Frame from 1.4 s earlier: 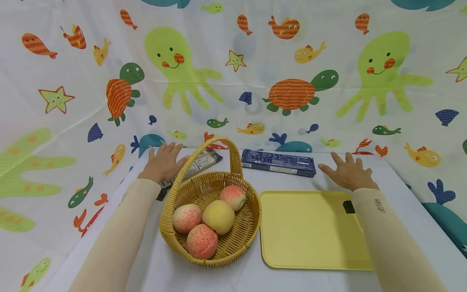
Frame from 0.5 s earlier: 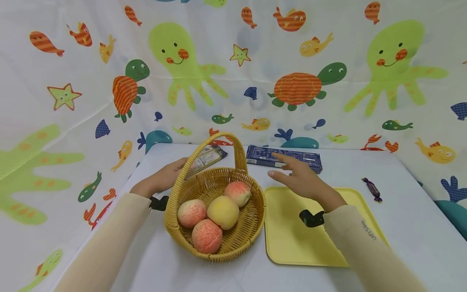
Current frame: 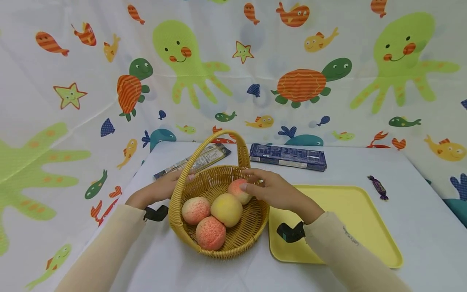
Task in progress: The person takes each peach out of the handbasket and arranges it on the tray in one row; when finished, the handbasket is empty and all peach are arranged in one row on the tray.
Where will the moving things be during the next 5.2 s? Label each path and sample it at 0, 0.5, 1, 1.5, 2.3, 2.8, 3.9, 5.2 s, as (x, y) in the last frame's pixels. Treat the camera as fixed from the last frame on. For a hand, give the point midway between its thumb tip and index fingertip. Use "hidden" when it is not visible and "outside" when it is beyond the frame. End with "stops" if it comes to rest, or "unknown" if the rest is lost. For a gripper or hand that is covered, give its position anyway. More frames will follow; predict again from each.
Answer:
yellow peach with red blush: (226, 210) (226, 210) (224, 209) (224, 209) (225, 208) (230, 203) (269, 190) (285, 200)
right hand: (237, 180) (225, 195) (219, 205) (218, 202) (218, 201) (223, 197) (266, 183) (280, 195)

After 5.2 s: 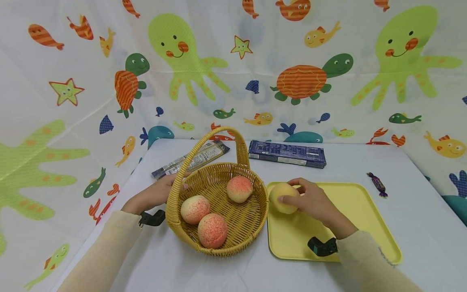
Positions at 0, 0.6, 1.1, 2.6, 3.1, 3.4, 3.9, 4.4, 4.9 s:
yellow peach with red blush: (284, 198) (283, 199) (283, 202) (282, 204) stops
right hand: (279, 193) (277, 195) (276, 200) stops

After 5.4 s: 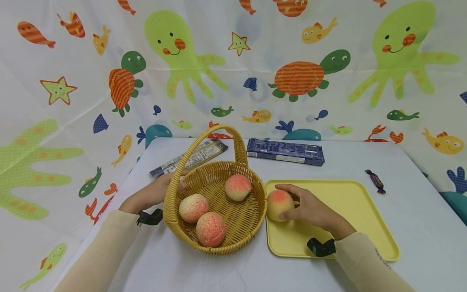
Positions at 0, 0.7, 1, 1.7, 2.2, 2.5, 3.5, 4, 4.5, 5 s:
pink and cream peach: (238, 187) (238, 187) (238, 187) (238, 187) (238, 187) (238, 187) (236, 188) (229, 202) stops
right hand: (273, 201) (274, 202) (274, 201) (275, 200) (277, 187) (268, 171) (221, 174) (222, 189) (220, 197) (218, 201)

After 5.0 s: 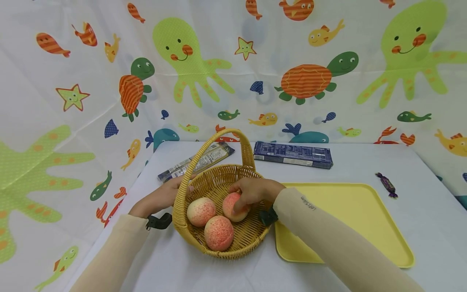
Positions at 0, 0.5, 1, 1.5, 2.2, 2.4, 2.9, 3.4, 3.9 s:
pink and cream peach: (236, 207) (236, 201) (251, 192) (275, 187) (305, 189) (311, 191) (315, 198) (317, 203) (316, 203)
right hand: (226, 205) (228, 199) (242, 189) (268, 182) (299, 184) (305, 186) (311, 193) (311, 199) (310, 201)

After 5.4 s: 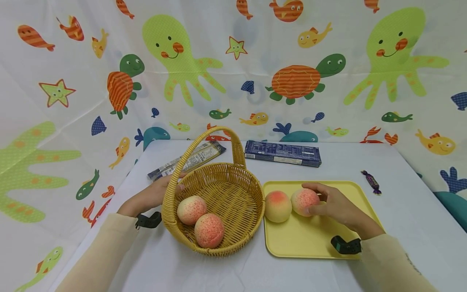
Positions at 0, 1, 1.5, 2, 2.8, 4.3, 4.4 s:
right hand: (298, 198) (299, 198) (299, 200) (299, 201) (301, 195) (206, 219) (204, 223)

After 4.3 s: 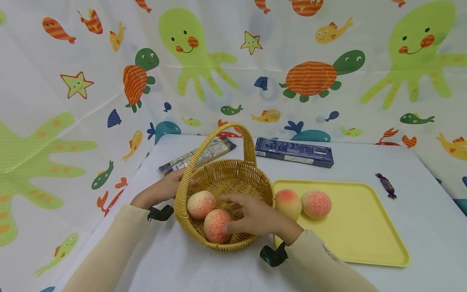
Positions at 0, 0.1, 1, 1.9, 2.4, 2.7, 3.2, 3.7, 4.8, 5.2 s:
red speckled peach: (217, 225) (218, 226) (221, 225) (224, 220) (226, 217) (232, 210) (253, 199) (275, 194) (334, 191) (342, 191)
right hand: (215, 214) (213, 218) (213, 224) (213, 221) (213, 218) (223, 209) (244, 195) (267, 189) (327, 183) (336, 183)

